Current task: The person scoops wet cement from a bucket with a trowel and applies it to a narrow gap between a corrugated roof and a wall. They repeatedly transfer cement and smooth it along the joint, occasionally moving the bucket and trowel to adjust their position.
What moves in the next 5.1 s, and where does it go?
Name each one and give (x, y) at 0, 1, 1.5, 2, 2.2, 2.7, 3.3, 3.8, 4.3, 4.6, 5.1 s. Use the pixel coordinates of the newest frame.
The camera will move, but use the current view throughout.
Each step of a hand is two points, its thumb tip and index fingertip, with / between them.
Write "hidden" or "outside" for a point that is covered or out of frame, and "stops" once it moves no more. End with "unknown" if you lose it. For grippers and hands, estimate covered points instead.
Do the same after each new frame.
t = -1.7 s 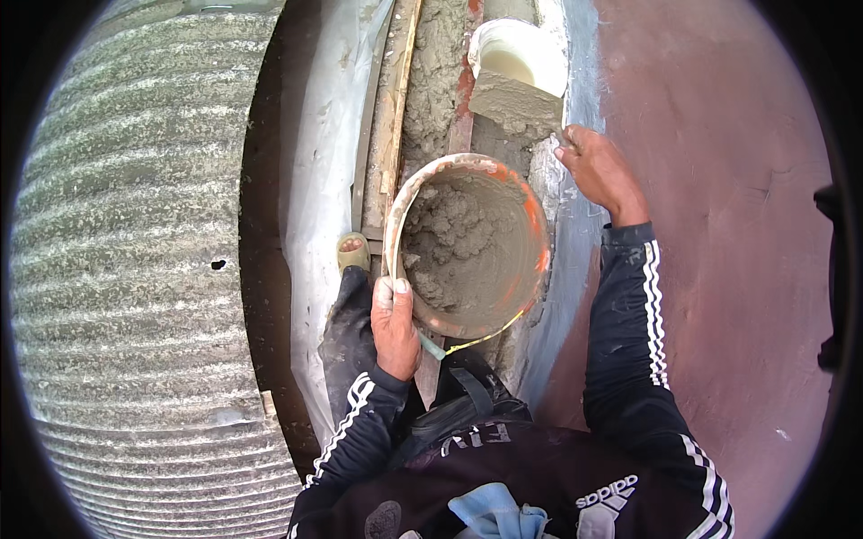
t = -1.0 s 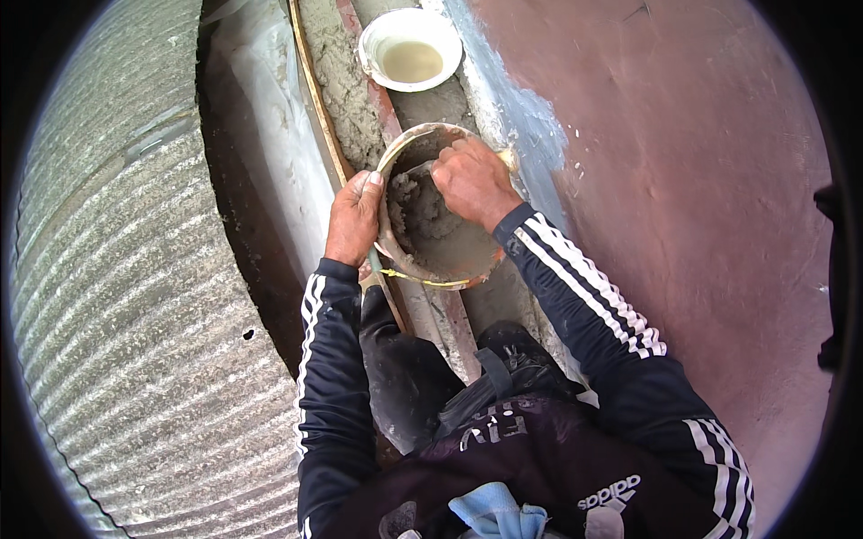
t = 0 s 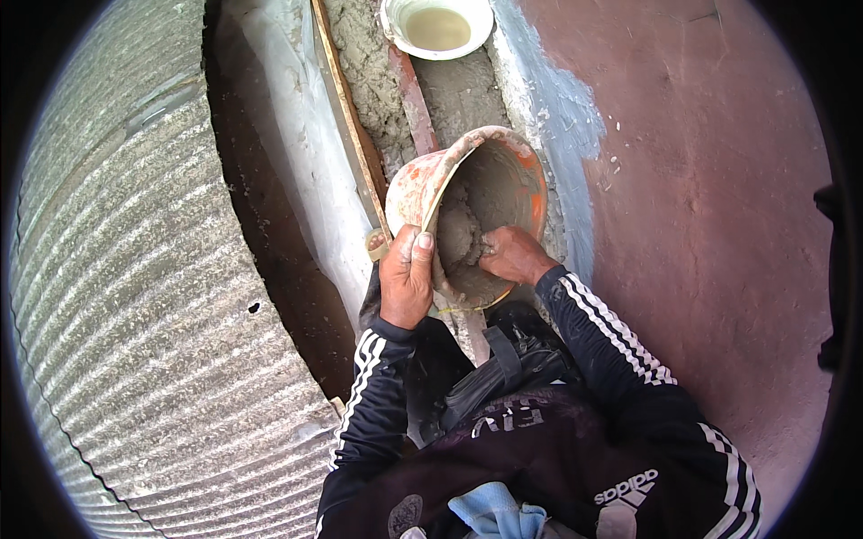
orange cement bucket: (467, 213) (492, 270) (488, 271) (485, 272) (484, 273) (485, 265) (454, 265) (340, 294) (311, 344) (338, 359) (341, 359)
wooden-handled trowel: (475, 245) (421, 132) (408, 126) (411, 140) (413, 154) (409, 129) (446, 91) (420, 83) (324, 295) (349, 251) (387, 325)
left hand: (427, 237)/(433, 245) (466, 291)/(480, 285) (487, 285)/(497, 293) (484, 285)/(494, 294) (484, 284)/(494, 292) (479, 282)/(492, 291) (426, 305)/(447, 304) (267, 360)/(283, 334) (253, 407)/(278, 407) (309, 416)/(334, 419) (310, 432)/(332, 430)
right hand: (487, 258)/(488, 248) (437, 121)/(448, 118) (421, 116)/(425, 113) (422, 130)/(423, 128) (424, 140)/(426, 137) (421, 116)/(427, 112) (460, 113)/(470, 107) (461, 114)/(469, 105) (362, 302)/(361, 291) (390, 268)/(390, 258) (413, 335)/(430, 321)

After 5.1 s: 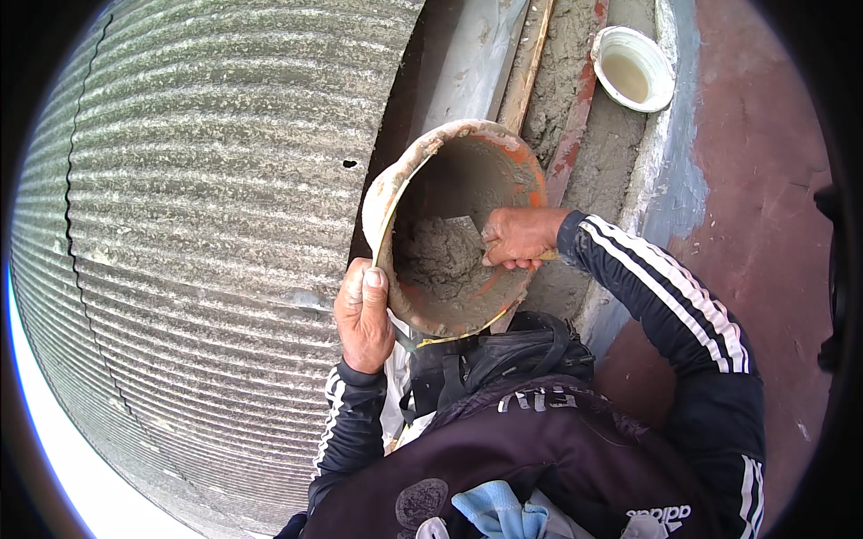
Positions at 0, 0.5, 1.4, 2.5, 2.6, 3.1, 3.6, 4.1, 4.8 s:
orange cement bucket: (454, 226) (461, 167) (433, 189) (416, 195) (416, 194) (413, 194) (412, 190) (419, 191) (426, 190)
wooden-handled trowel: (473, 243) (493, 186) (551, 130) (572, 94) (565, 104) (571, 93) (561, 40) (563, 66) (554, 114)
left hand: (374, 268)/(390, 282) (382, 191)/(402, 187) (373, 240)/(370, 230) (353, 249)/(363, 236) (353, 248)/(364, 234) (350, 245)/(361, 231) (346, 239)/(359, 222) (356, 237)/(367, 225) (367, 239)/(373, 228)
right hand: (488, 264)/(507, 264) (508, 209)/(527, 218) (536, 141)/(544, 146) (565, 95)/(556, 99) (564, 105)/(556, 108) (573, 93)/(560, 97) (562, 40)/(557, 44) (563, 57)/(562, 64) (552, 117)/(550, 129)

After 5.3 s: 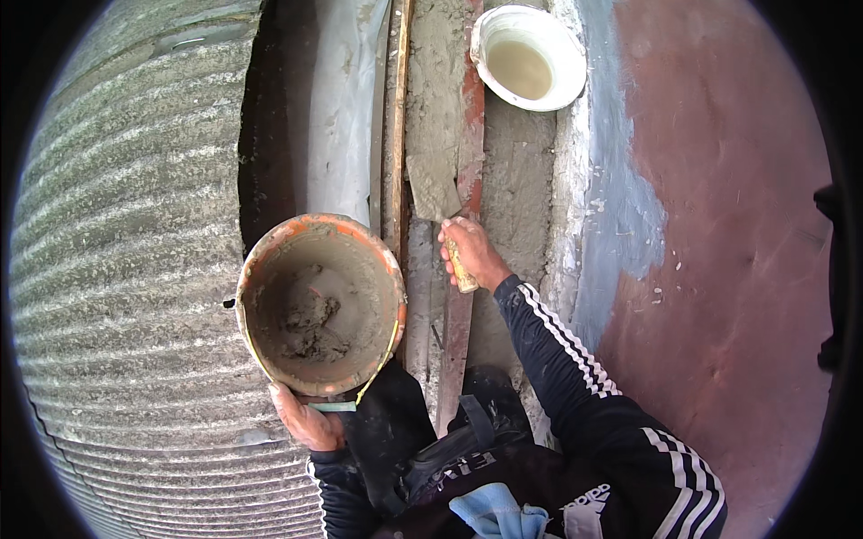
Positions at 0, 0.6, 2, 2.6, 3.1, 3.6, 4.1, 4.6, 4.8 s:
orange cement bucket: (321, 305) (322, 330) (323, 307) (322, 317) (323, 313) (319, 307) (318, 307) (313, 311) (309, 317)
wooden-handled trowel: (442, 216) (353, 268) (403, 186) (470, 20) (439, 18) (454, 63) (446, 102) (448, 204) (482, 175)
left hand: (275, 389)/(281, 368) (243, 375)/(266, 379) (261, 391)/(268, 367) (286, 409)/(277, 387) (298, 403)/(287, 393) (285, 404)/(268, 381) (275, 395)/(268, 376) (260, 391)/(250, 366) (243, 398)/(247, 371)
right hand: (445, 222)/(445, 240) (396, 302)/(395, 282) (438, 225)/(418, 224) (469, 41)/(492, 30) (427, 20)/(428, 28) (459, 86)/(467, 83) (448, 119)/(453, 115) (452, 249)/(464, 224) (486, 224)/(493, 193)

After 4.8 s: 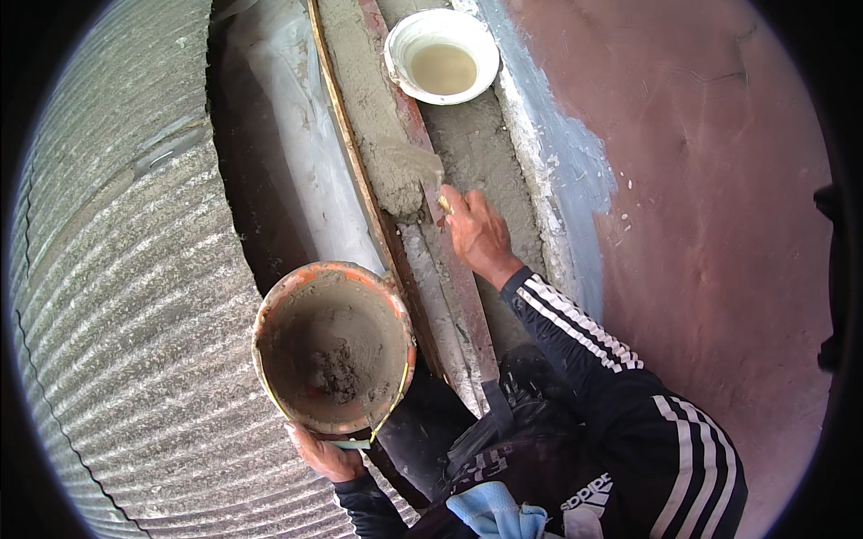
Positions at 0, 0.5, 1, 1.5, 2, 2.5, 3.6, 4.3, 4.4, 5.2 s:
orange cement bucket: (334, 348) (336, 351) (345, 386) (329, 395) (323, 396) (335, 400) (327, 416) (309, 361) (308, 363) (302, 360)
wooden-handled trowel: (434, 179) (442, 222) (316, 348) (331, 402) (319, 353) (297, 400) (372, 416) (438, 256) (443, 255) (483, 264)
left hand: (294, 429)/(294, 407) (280, 424)/(290, 405) (278, 433)/(300, 434) (276, 435)/(296, 429) (262, 432)/(280, 425) (272, 433)/(292, 438) (313, 488)/(335, 483) (282, 424)/(292, 404) (281, 425)/(289, 406) (271, 418)/(284, 404)
right hand: (456, 219)/(448, 190) (472, 268)/(472, 239) (357, 382)/(359, 372) (387, 415)/(376, 404) (372, 347)/(352, 335) (353, 408)/(338, 395) (409, 422)/(419, 408) (453, 305)/(455, 287) (454, 297)/(461, 274) (496, 292)/(508, 278)

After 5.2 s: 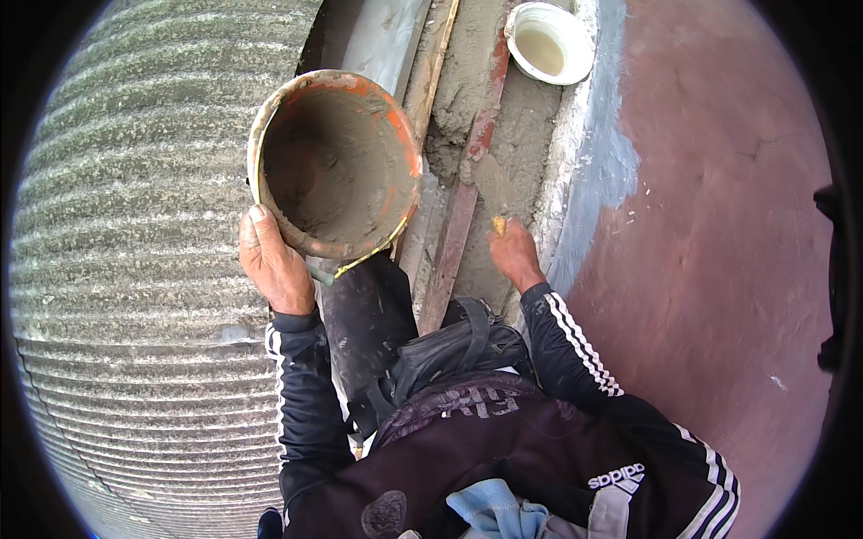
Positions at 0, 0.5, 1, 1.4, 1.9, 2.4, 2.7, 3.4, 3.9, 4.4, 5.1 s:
orange cement bucket: (334, 166) (323, 187) (360, 158) (344, 140) (328, 168) (330, 165) (321, 171) (321, 185) (328, 187) (332, 176) (381, 147)
wooden-handled trowel: (495, 199) (448, 182) (435, 172) (386, 136) (368, 162) (371, 157) (359, 160) (358, 172) (362, 176) (368, 165) (411, 152)
white plastic water bucket: (549, 43) (549, 43) (549, 43) (549, 43) (547, 72) (530, 151) stops
left hand: (256, 211)/(278, 205) (244, 237)/(266, 228) (270, 200)/(294, 191) (249, 205)/(264, 184) (235, 239)/(245, 213) (231, 244)/(240, 220) (226, 250)/(233, 231) (232, 257)/(243, 234) (237, 255)/(247, 232) (240, 237)/(249, 215) (289, 180)/(306, 168)
right hand: (494, 227)/(507, 222) (460, 186)/(457, 191) (474, 190)/(466, 195) (547, 72)/(543, 82) (546, 104)/(547, 105) (527, 192)/(526, 189) (527, 174)/(528, 186) (473, 176)/(473, 186) (513, 155)/(515, 156) (478, 181)/(486, 192) (504, 117)/(511, 125)

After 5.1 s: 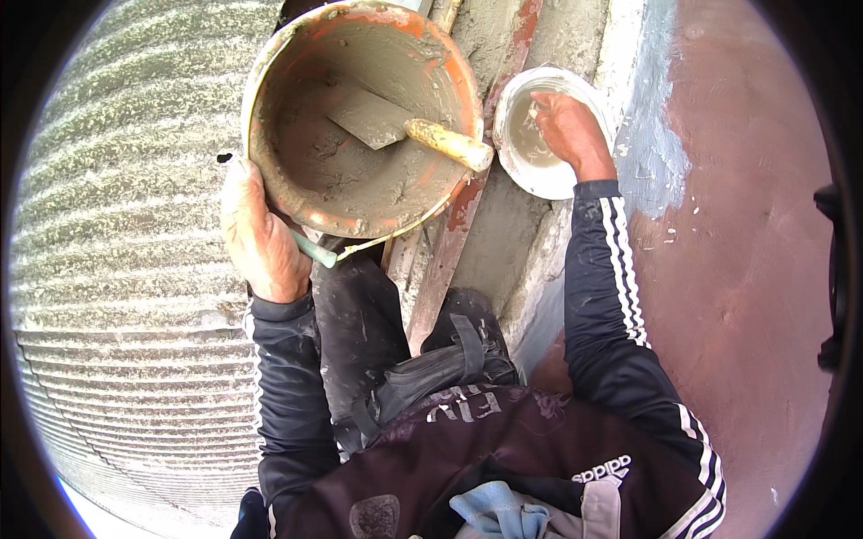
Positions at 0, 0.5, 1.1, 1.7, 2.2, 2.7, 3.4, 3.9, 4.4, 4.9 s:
orange cement bucket: (363, 121) (385, 66) (352, 7) (300, 44) (271, 145) (309, 167) (420, 158) outside outside (537, 0)
wooden-handled trowel: (405, 128) (405, 93) (374, 39) (321, 128) (497, 71) (504, 71) (553, 163) (555, 173) stops
left hand: (241, 172)/(265, 153) (256, 117)/(287, 140) (198, 14)/(219, 39) (147, 77)/(169, 106) (172, 206)/(200, 188) (196, 236)/(226, 216) (267, 222)/(294, 201) (357, 20)/(384, 8) outside outside/(472, 7)
right hand: (531, 90)/(538, 100) (432, 108)/(440, 131) (423, 99)/(423, 58) (369, 150)/(346, 144) (482, 130)/(505, 103) (492, 101)/(513, 87) (558, 166)/(562, 178) (468, 207)/(481, 225) (444, 230)/(465, 214) (454, 214)/(493, 205)

